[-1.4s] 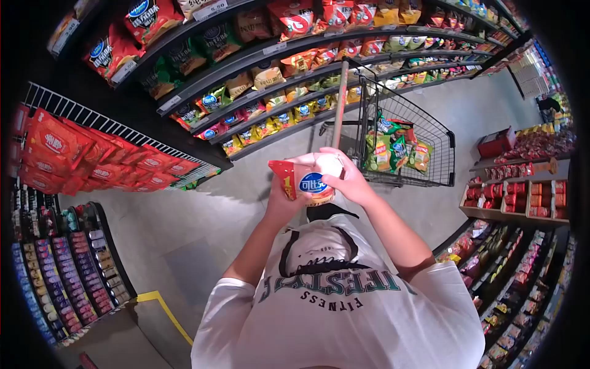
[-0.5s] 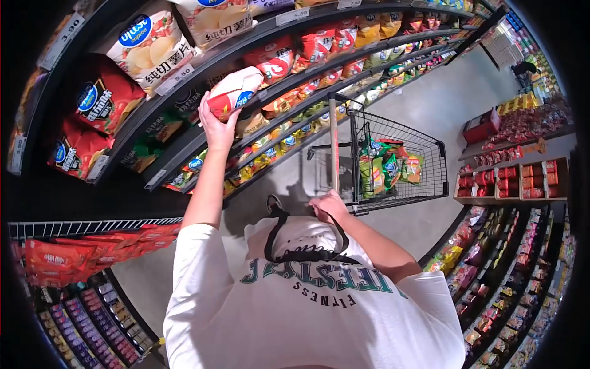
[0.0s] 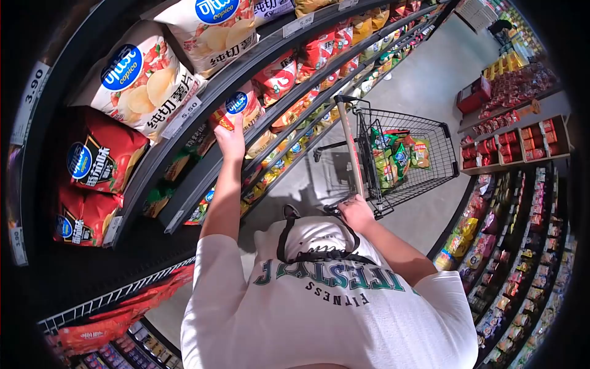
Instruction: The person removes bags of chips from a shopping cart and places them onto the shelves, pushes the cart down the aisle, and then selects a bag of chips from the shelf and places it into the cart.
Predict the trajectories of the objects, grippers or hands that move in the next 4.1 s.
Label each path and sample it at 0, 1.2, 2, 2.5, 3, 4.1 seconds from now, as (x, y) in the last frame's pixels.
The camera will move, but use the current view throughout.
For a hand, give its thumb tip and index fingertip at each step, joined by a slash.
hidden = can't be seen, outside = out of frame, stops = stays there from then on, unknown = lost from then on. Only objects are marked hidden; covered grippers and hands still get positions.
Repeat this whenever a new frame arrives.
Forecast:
black wire shopping cart: (395, 152) (405, 154) (397, 176) (376, 192) (367, 210) (332, 230)
left hand: (241, 114)/(218, 113) (328, 169)/(323, 157) (346, 214)/(341, 199) (323, 244)/(316, 227) (318, 275)/(314, 262) (305, 310)/(293, 306)
right hand: (343, 214)/(344, 211) (332, 206)/(331, 203) (383, 227)/(382, 218) (371, 240)/(371, 236) (372, 255)/(373, 251) (345, 279)/(350, 257)

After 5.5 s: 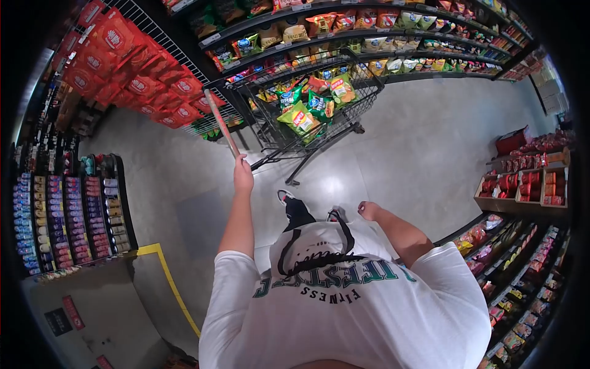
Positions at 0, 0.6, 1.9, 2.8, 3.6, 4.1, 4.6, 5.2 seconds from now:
black wire shopping cart: (302, 113) (286, 100) (291, 87) (281, 83) (288, 82) (279, 77) stops
green Copico chip bag: (320, 106) (320, 106) (320, 106) (307, 91) (303, 80) (251, 52) (206, 61) (219, 48)
left hand: (245, 161)/(244, 156) (226, 139)/(227, 134) (216, 134)/(209, 134) (221, 125)/(220, 128) (219, 129)/(217, 133) (210, 106)/(195, 106) (214, 78)/(200, 63) (226, 61)/(214, 56)
right hand: (358, 211)/(359, 208) (338, 191)/(340, 190) (324, 105)/(329, 112) (301, 89)/(302, 87) (305, 83)/(307, 79) (262, 43)/(261, 42) (214, 55)/(218, 43) (225, 43)/(231, 35)

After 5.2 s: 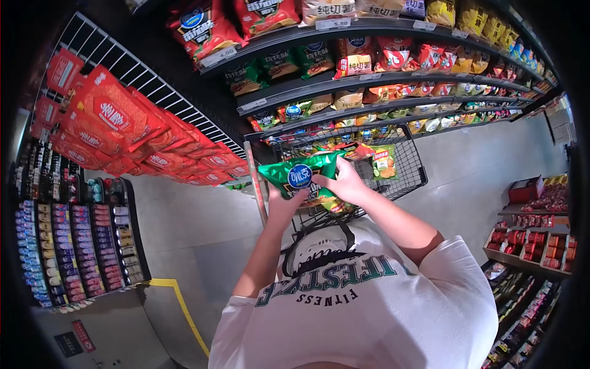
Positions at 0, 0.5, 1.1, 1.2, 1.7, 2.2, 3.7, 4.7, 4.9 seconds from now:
black wire shopping cart: (346, 175) (346, 175) (346, 175) (344, 174) (339, 179) (338, 181) (336, 183) (331, 189) (330, 190)
green Copico chip bag: (300, 177) (318, 66) (322, 61) stops
green Copico chip bag: (330, 161) (330, 161) (330, 161) (330, 161) (330, 161) (330, 161) (282, 86) (237, 87) (240, 89)
left hand: (305, 193)/(281, 168) (323, 78)/(297, 65) (324, 69)/(303, 66) (325, 68)/(301, 64) (269, 145)/(261, 136) (263, 177)/(252, 165) (264, 180)/(249, 166) stops
right hand: (312, 179)/(315, 155) (370, 172)/(371, 167) (386, 196)/(387, 196) (385, 194)/(386, 193) (377, 184)/(378, 184) (343, 148)/(344, 146) (294, 88)/(295, 76) (243, 78)/(246, 81) (245, 76)/(257, 72)

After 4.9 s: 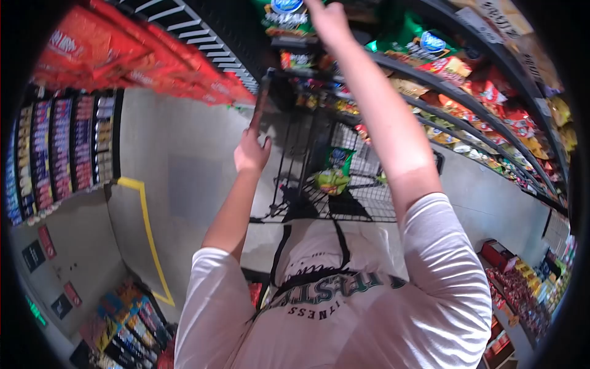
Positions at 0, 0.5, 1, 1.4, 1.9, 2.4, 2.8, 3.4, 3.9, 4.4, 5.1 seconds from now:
black wire shopping cart: (336, 166) (345, 165) (341, 161) (330, 162) (341, 162) (350, 168) (340, 167) (340, 166) (340, 164) (341, 164) (350, 177)
green Copico chip bag: (339, 161) (339, 161) (339, 161) (335, 162) (345, 150) (367, 96) (362, 21) (353, 14) (357, 16) (356, 19) (352, 22)
left hand: (266, 140)/(255, 117) (267, 137)/(256, 114) (269, 138)/(256, 114) (269, 136)/(255, 114) (268, 139)/(254, 114) (265, 141)/(253, 113) (265, 142)/(253, 114) (265, 142)/(252, 113) (265, 141)/(252, 113) (267, 141)/(253, 114) (301, 33)/(299, 27)
right hand: outside (355, 158)/(356, 156) (343, 155)/(355, 157) (335, 158)/(337, 155) (345, 157)/(358, 148) (371, 117)/(398, 94) (363, 33)/(393, 15) (358, 16)/(379, 25) (365, 18)/(387, 37) (363, 21)/(384, 31) (355, 54)/(387, 43)

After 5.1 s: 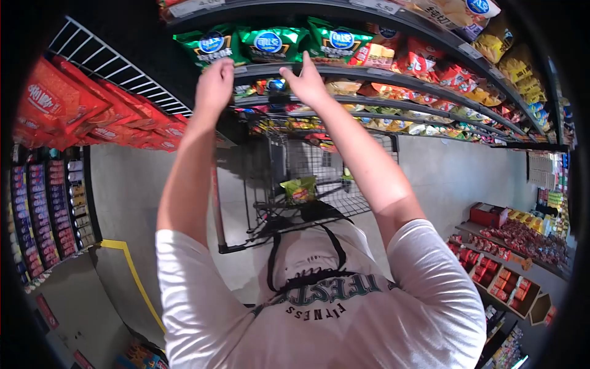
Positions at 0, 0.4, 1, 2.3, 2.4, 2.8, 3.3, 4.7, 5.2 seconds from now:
black wire shopping cart: (304, 180) (312, 176) (325, 179) (294, 230) (297, 231) (330, 245) (375, 257) (428, 209) (450, 204)
left hand: (229, 65)/(228, 60) (232, 50)/(233, 50) (229, 168)/(234, 166) outside outside unknown
right hand: (280, 71)/(306, 52) (341, 202)/(345, 196) (327, 216)/(330, 213) (299, 261)/(304, 249) (298, 265)/(302, 253) (317, 272)/(316, 262) (366, 296)/(371, 291) (418, 265)/(416, 264) (472, 264)/(468, 257)

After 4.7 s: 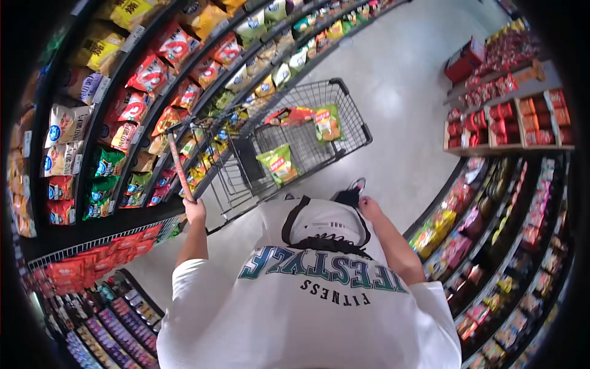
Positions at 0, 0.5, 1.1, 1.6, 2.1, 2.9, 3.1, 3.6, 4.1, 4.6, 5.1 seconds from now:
black wire shopping cart: (275, 152) (309, 116) (327, 78) (335, 59) (332, 70) (331, 58) (331, 43) (326, 46) (325, 39) (319, 38) (313, 45)
red Lay's chip bag: (289, 116) (289, 116) (289, 116) (289, 116) (289, 116) (289, 116) (289, 116) (325, 56) (327, 14) outside outside
left hand: (198, 199)/(188, 199) (235, 176)/(228, 178) (259, 130)/(253, 133) (261, 107)/(248, 108) (381, 27)/(379, 26) (302, 46)/(301, 50) (283, 76)/(276, 77) (284, 78)/(272, 79) (279, 81)/(267, 81) (276, 84)/(264, 83) (275, 84)/(264, 85)
right hand: (358, 203)/(359, 201) (399, 154)/(390, 149) (387, 105)/(389, 109) (376, 79)/(379, 82) (382, 63)/(382, 64) (376, 49)/(376, 50) (357, 38)/(355, 37) (334, 45)/(331, 45) outside outside outside

